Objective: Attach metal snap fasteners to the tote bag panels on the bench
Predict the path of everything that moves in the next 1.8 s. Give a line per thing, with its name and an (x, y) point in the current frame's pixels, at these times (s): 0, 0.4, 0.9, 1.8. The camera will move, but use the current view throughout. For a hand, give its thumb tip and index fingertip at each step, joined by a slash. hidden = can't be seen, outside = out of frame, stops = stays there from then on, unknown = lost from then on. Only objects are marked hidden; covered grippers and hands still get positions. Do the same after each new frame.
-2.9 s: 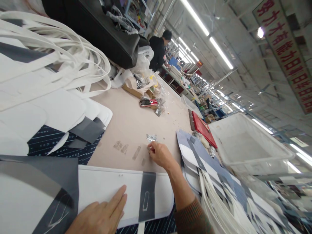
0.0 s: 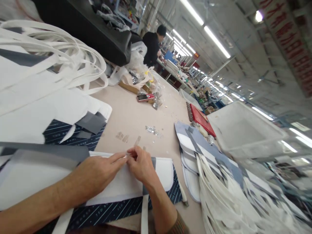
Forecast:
white and navy tote bag panel: (83, 182) (100, 183) (94, 183) (82, 185)
tape-wrapped setting tool: (182, 192) (180, 178) (190, 170) (133, 147)
right hand: (128, 159)/(125, 154) (176, 180)/(176, 169) (191, 167)/(193, 165) (152, 134)/(150, 150)

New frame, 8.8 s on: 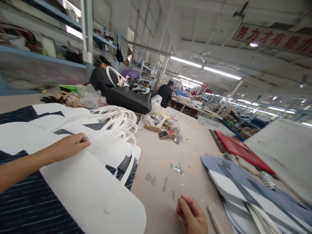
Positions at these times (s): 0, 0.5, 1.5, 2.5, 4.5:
white and navy tote bag panel: (63, 189) (121, 214) (125, 223) (133, 227) hidden
metal snap fastener: (182, 196) (168, 222) (149, 224) (150, 223) hidden
left hand: (88, 141)/(85, 146) (131, 164)/(129, 168) (150, 189)/(149, 184) (156, 200)/(153, 204) unknown
right hand: (182, 199)/(180, 199) (170, 221)/(170, 223) (153, 224)/(149, 228) (157, 220)/(154, 232) (186, 183)/(184, 185)

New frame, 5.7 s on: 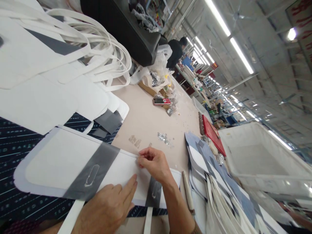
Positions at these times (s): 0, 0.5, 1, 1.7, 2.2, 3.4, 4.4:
tape-wrapped setting tool: (188, 192) (188, 192) (188, 192) (196, 186) (156, 161) (154, 156) (136, 149)
right hand: (138, 161)/(137, 156) (139, 162)/(136, 156) (139, 163)/(136, 152) (197, 180)/(198, 174) (174, 149)/(169, 154) (171, 146)/(164, 151) (128, 137)/(123, 146)

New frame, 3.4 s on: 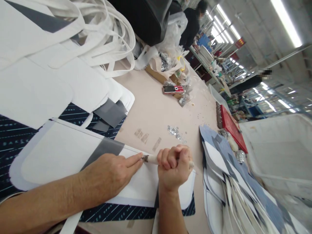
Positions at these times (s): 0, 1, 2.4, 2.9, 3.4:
white and navy tote bag panel: (102, 172) (91, 179) hidden outside outside
tape-wrapped setting tool: (163, 161) (137, 153) hidden hidden hidden
left hand: (128, 168)/(144, 162) (127, 168)/(138, 165) unknown
right hand: (186, 146)/(176, 152) (129, 133)/(124, 145) unknown

